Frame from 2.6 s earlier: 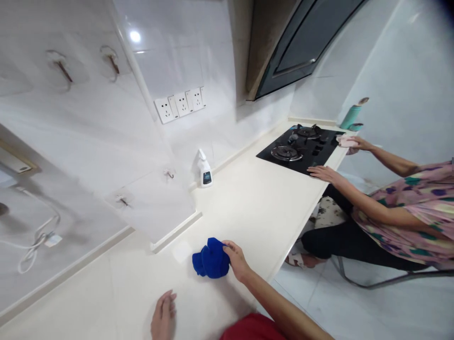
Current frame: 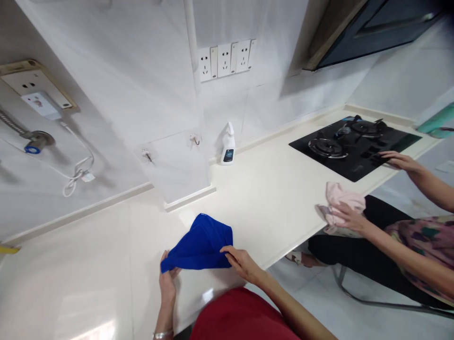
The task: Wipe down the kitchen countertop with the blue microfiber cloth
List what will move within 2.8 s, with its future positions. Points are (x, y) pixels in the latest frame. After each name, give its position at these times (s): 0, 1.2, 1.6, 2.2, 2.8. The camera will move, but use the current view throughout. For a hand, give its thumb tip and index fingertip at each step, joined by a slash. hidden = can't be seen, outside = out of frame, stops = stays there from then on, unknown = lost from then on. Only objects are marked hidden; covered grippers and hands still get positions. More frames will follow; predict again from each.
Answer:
blue microfiber cloth: (201, 246) (202, 248) (203, 247) (187, 219) (198, 249)
left hand: (166, 261)/(168, 251) (162, 233)/(170, 242) (171, 235)/(175, 234) unknown
right hand: (226, 255)/(220, 254) (226, 235)/(215, 229) (226, 231)/(215, 226) (230, 226)/(223, 222) (225, 260)/(220, 248)

